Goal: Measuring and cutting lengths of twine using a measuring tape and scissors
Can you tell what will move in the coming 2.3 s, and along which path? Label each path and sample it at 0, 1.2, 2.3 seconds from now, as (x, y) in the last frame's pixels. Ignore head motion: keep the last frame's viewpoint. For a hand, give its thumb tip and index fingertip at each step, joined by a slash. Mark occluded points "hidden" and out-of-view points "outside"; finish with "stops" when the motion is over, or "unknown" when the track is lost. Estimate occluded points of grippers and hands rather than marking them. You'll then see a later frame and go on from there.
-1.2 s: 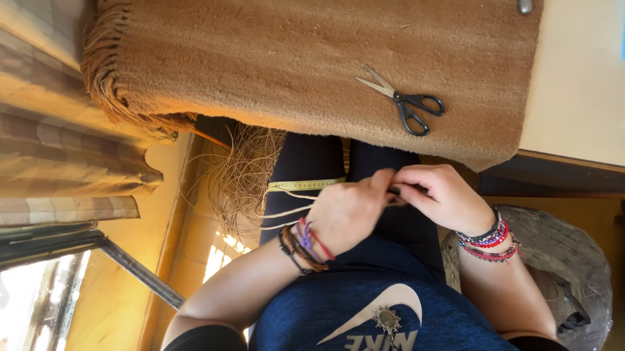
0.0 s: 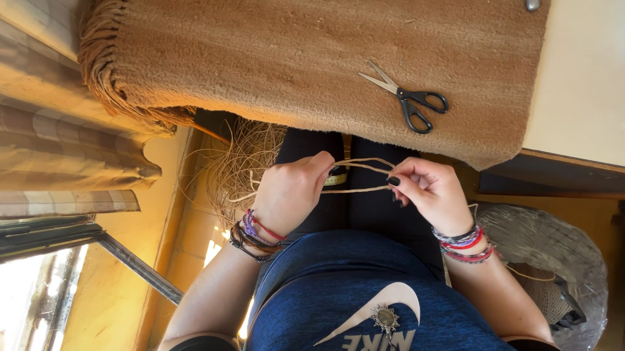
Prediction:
tan twine strands: (359, 172) (374, 185) (393, 170)
left hand: (328, 166)/(326, 172) (326, 187)/(324, 165) (312, 169)/(324, 171)
right hand: (392, 178)/(390, 182) (429, 186)/(424, 194) (469, 176)/(454, 180)

